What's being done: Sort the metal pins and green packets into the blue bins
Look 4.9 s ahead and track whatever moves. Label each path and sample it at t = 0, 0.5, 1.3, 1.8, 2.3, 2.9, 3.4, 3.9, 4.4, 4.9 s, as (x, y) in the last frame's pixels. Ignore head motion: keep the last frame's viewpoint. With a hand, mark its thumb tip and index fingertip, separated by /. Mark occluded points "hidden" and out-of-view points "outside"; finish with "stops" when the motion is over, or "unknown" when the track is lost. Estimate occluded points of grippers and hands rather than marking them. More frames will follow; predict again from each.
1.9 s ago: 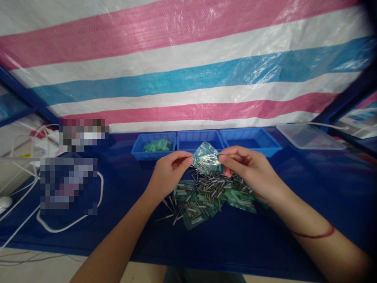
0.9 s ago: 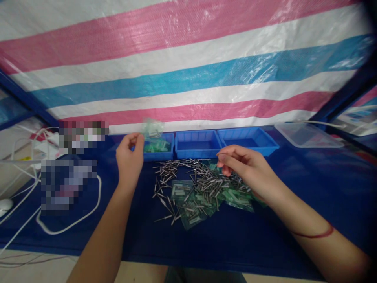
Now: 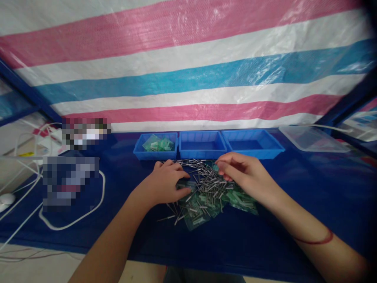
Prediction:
green packet of pins: (186, 189) (186, 186) (203, 163) (205, 159) (206, 163) (174, 137) (156, 143) stops
green packet of pins: (194, 216) (194, 216) (194, 216) (194, 216) (194, 216) (194, 216) (194, 216) (194, 216) (185, 204) (181, 195)
left hand: (191, 191)/(190, 182) (190, 178)/(192, 175) (197, 163)/(198, 163) (194, 161)/(194, 163) (195, 162)/(197, 159) (165, 142)/(164, 136) (146, 143)/(146, 140) (189, 166)/(189, 170) (193, 171)/(192, 176) (184, 248)/(181, 187)
right hand: (217, 164)/(217, 168) (213, 169)/(212, 172) (212, 169)/(210, 172) (216, 164)/(212, 167) (218, 164)/(215, 160) (223, 160)/(218, 153) (224, 160)/(220, 155) (226, 195)/(228, 192) (197, 209)/(195, 206) (191, 199)/(185, 192)

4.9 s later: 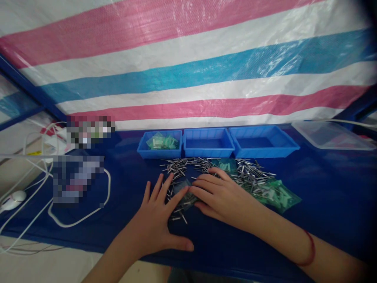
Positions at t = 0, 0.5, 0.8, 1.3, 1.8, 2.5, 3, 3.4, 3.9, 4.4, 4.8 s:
green packet of pins: (186, 196) (188, 194) (189, 194) (190, 178) (209, 166) (218, 158) (215, 154) (214, 158) (212, 156) (213, 152) (200, 141)
left hand: (190, 251)/(186, 187) (188, 206)/(188, 180) (186, 202)/(188, 181) (189, 201)/(181, 173) (197, 194)/(184, 164) (206, 157)/(207, 160) (201, 155)/(200, 158) (202, 155)/(202, 157) (200, 159)/(202, 157) (199, 155)/(200, 153) (189, 145)/(188, 143)
right hand: (197, 201)/(191, 193) (195, 200)/(184, 185) (192, 203)/(186, 188) (201, 180)/(197, 177) (220, 168)/(214, 167) (228, 159)/(223, 157) (227, 158)/(224, 158) (228, 156)/(224, 156) (227, 160)/(226, 157) (228, 156)/(225, 154) (231, 153)/(225, 151)

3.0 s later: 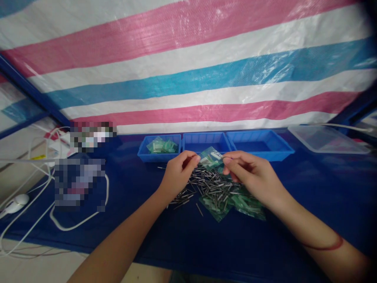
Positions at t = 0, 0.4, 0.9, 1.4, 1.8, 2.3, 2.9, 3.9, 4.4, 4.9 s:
green packet of pins: (211, 159) (210, 163) (209, 160) (209, 157) (197, 147) (155, 143) (162, 147) stops
green packet of pins: (217, 206) (217, 206) (217, 206) (217, 206) (217, 206) (217, 206) (217, 206) (209, 183) (215, 171) (208, 161)
left hand: (199, 159)/(198, 162) (200, 159)/(200, 161) (198, 163)/(200, 161) (198, 160)/(199, 157) (188, 150)/(187, 148) (144, 142)/(144, 136) (169, 145)/(169, 141) (206, 174)/(207, 168) (207, 171)/(207, 170) (195, 157)/(197, 167)
right hand: (223, 163)/(221, 162) (224, 161)/(221, 161) (224, 164)/(223, 162) (224, 160)/(222, 159) (227, 158)/(222, 155) (234, 156)/(229, 155) (223, 224)/(221, 207) (220, 179)/(215, 180) (227, 167)/(225, 169) (220, 170)/(221, 177)

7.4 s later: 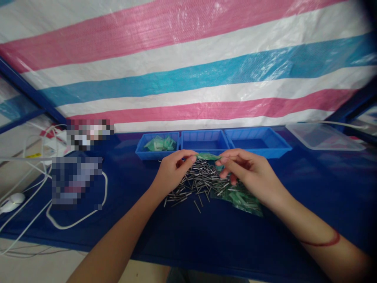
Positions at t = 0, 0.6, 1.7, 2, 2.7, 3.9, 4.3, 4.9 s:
green packet of pins: (207, 157) (148, 124) (152, 145) stops
green packet of pins: (246, 202) (246, 202) (236, 188) (225, 176) (202, 163) (200, 161) (201, 160) (203, 164)
left hand: (195, 160)/(197, 157) (141, 130)/(139, 126) (184, 159)/(188, 148) (185, 160)/(190, 157) (200, 169)/(200, 168) (193, 162)/(196, 157) (193, 162)/(195, 158) (194, 160)/(196, 161)
right hand: (220, 160)/(219, 160) (224, 158)/(222, 153) (243, 194)/(237, 193) (232, 171)/(226, 172) (212, 164)/(210, 163) (212, 160)/(212, 154) (213, 160)/(214, 159) (217, 158)/(216, 163)

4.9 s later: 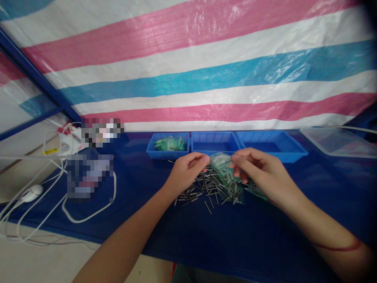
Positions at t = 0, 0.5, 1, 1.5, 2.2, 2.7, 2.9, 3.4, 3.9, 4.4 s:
green packet of pins: (221, 164) (204, 143) (169, 142) stops
green packet of pins: (233, 189) (233, 189) (231, 174) (228, 179) (223, 163) (221, 159) (220, 159) (221, 156) (221, 159) (215, 156)
left hand: (209, 159)/(210, 161) (192, 146)/(191, 140) (159, 141)/(158, 139) (186, 147)/(189, 143) (218, 168)/(217, 170) (211, 160)/(211, 166) (210, 159)/(209, 166) (209, 159)/(212, 156) (210, 162)/(212, 159) (203, 156)/(206, 150)
right hand: (234, 158)/(232, 163) (235, 157)/(233, 153) (225, 178)/(220, 169) (227, 184)/(218, 172) (231, 164)/(227, 157) (230, 163)/(230, 166) (230, 161)/(230, 167) (236, 155)/(228, 156) (233, 160)/(229, 154) (231, 162)/(227, 153)

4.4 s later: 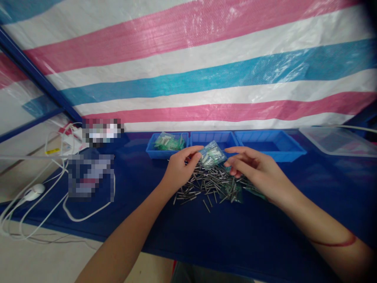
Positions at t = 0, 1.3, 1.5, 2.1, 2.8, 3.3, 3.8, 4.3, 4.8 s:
green packet of pins: (212, 155) (168, 144) stops
left hand: (201, 155)/(204, 149) (166, 146)/(168, 139) (167, 144)/(167, 141) (211, 174)/(208, 177) (210, 174)/(210, 175) (228, 199)/(228, 189) (227, 198)/(226, 188) stops
right hand: (228, 161)/(225, 152) (228, 162)/(224, 158) (228, 163)/(224, 158) (239, 203)/(243, 196) (240, 199)/(245, 192) (245, 192)/(251, 196) (243, 197)/(250, 202) (253, 198)/(251, 203) unknown

